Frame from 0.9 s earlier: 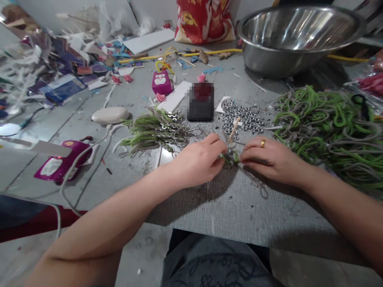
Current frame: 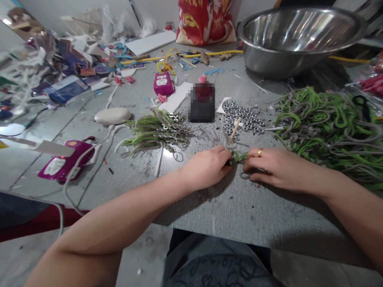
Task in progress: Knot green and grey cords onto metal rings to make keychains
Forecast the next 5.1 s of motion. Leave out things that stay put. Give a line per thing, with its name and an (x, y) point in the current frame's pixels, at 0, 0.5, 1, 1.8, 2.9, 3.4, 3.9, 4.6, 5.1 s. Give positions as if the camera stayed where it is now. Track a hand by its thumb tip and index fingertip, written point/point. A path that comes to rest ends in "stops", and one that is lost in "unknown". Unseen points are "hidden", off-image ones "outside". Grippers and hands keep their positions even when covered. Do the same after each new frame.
left hand: (228, 166)/(227, 162) (228, 166)/(227, 163) (228, 163)/(228, 163) (227, 162)/(227, 161) (246, 187)/(229, 160) (247, 193)/(231, 162) (227, 146)/(222, 157) (205, 177)/(218, 184) (230, 162)/(228, 165)
right hand: (249, 174)/(248, 173) (236, 155)/(236, 158) (235, 165)/(233, 163) (233, 178)/(233, 151) (242, 145)/(242, 147) (242, 142)/(242, 145) (235, 175)/(224, 174) (236, 178)/(231, 178) (245, 158)/(237, 159)

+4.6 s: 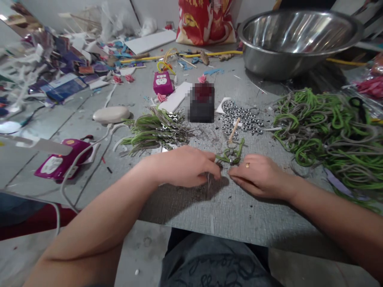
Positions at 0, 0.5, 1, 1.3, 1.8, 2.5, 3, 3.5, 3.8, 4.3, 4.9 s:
left hand: (203, 176)/(216, 183) (229, 162)/(227, 165) (230, 159)/(230, 160) (235, 159)/(237, 160) (231, 154)/(233, 158) (226, 159)/(228, 162) (226, 160)/(227, 164) (225, 161)/(229, 163) (210, 157)/(220, 158) (215, 153)/(217, 154) (218, 146)/(218, 148)
right hand: (234, 178)/(230, 177) (244, 158)/(235, 159) (237, 158)/(243, 166) (240, 155)/(240, 161) (238, 156)/(238, 158) (232, 164)/(233, 163) (234, 161)/(234, 161) (233, 168)/(231, 166) (236, 171)/(234, 171) (237, 189)/(236, 191) (238, 201)/(233, 203)

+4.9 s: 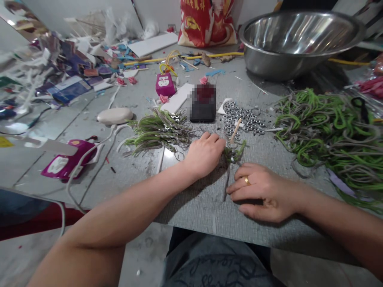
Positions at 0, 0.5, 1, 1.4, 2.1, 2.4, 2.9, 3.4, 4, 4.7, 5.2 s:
left hand: (220, 147)/(220, 149) (239, 167)/(230, 140) (231, 172)/(214, 141) (229, 159)/(216, 147) (222, 156)/(222, 156) (221, 159)/(223, 156) (220, 166)/(227, 153) (216, 166)/(223, 159) (228, 162)/(222, 159) (220, 169)/(216, 173) (221, 170)/(217, 174)
right hand: (240, 201)/(235, 203) (240, 162)/(238, 148) (244, 166)/(262, 142) (246, 154)/(250, 143) (241, 156)/(236, 156) (241, 156)/(237, 157) (241, 159)/(237, 159) (244, 157)/(240, 158) (235, 162)/(238, 162) (238, 163)/(242, 167) (243, 158)/(239, 163)

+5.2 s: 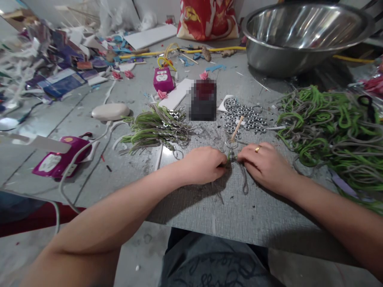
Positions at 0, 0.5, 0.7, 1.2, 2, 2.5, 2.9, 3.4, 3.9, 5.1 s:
left hand: (221, 169)/(217, 173) (220, 169)/(217, 173) (220, 169)/(217, 173) (226, 159)/(214, 164) (207, 150)/(217, 148) (225, 159)/(229, 159) (223, 156)/(228, 155) (222, 155)/(228, 155) (222, 155)/(229, 156) (227, 165)/(229, 166)
right hand: (244, 157)/(240, 162) (238, 164)/(242, 169) (239, 170)/(244, 176) (238, 164)/(242, 168) (245, 153)/(248, 155) (243, 152)/(240, 150) (251, 138)/(244, 132) (248, 140)/(246, 139) (247, 143)/(248, 142) (236, 166)/(237, 167)

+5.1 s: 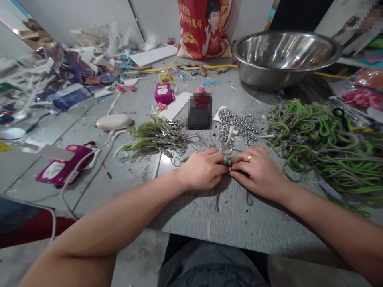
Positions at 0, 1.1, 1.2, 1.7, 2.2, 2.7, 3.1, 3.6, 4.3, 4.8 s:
left hand: (222, 172)/(224, 172) (197, 160)/(194, 159) (196, 158)/(193, 160) (222, 155)/(220, 162) (218, 156)/(222, 148) (226, 164)/(229, 166) (227, 162)/(227, 166) (229, 165)/(230, 168) (230, 164)/(231, 168) (226, 166)/(229, 170)
right hand: (231, 172)/(232, 173) (236, 161)/(239, 165) (236, 162)/(239, 165) (233, 170)/(233, 170) (233, 169)/(233, 171) (233, 167)/(235, 168) (236, 163)/(235, 162) (235, 164)/(236, 168) (236, 162)/(239, 170) (234, 165)/(236, 169)

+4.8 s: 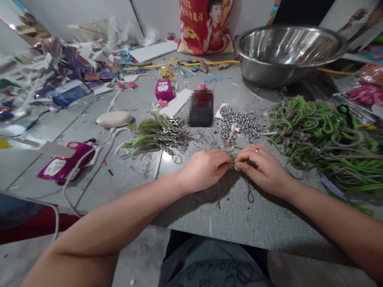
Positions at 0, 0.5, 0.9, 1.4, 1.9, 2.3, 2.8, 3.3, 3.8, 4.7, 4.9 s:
left hand: (228, 163)/(230, 167) (220, 167)/(219, 169) (223, 168)/(222, 168) (228, 166)/(224, 168) (231, 171)/(229, 165) (230, 170)/(231, 164) (230, 171)/(229, 166) stops
right hand: (236, 163)/(238, 166) (237, 167)/(238, 169) (235, 167)/(235, 168) (234, 166)/(236, 170) (238, 166)/(242, 170) (255, 159)/(259, 164) (264, 150)/(267, 155) (266, 157)/(273, 160) (267, 154)/(272, 158) (252, 158)/(246, 163) (256, 160)/(256, 167)

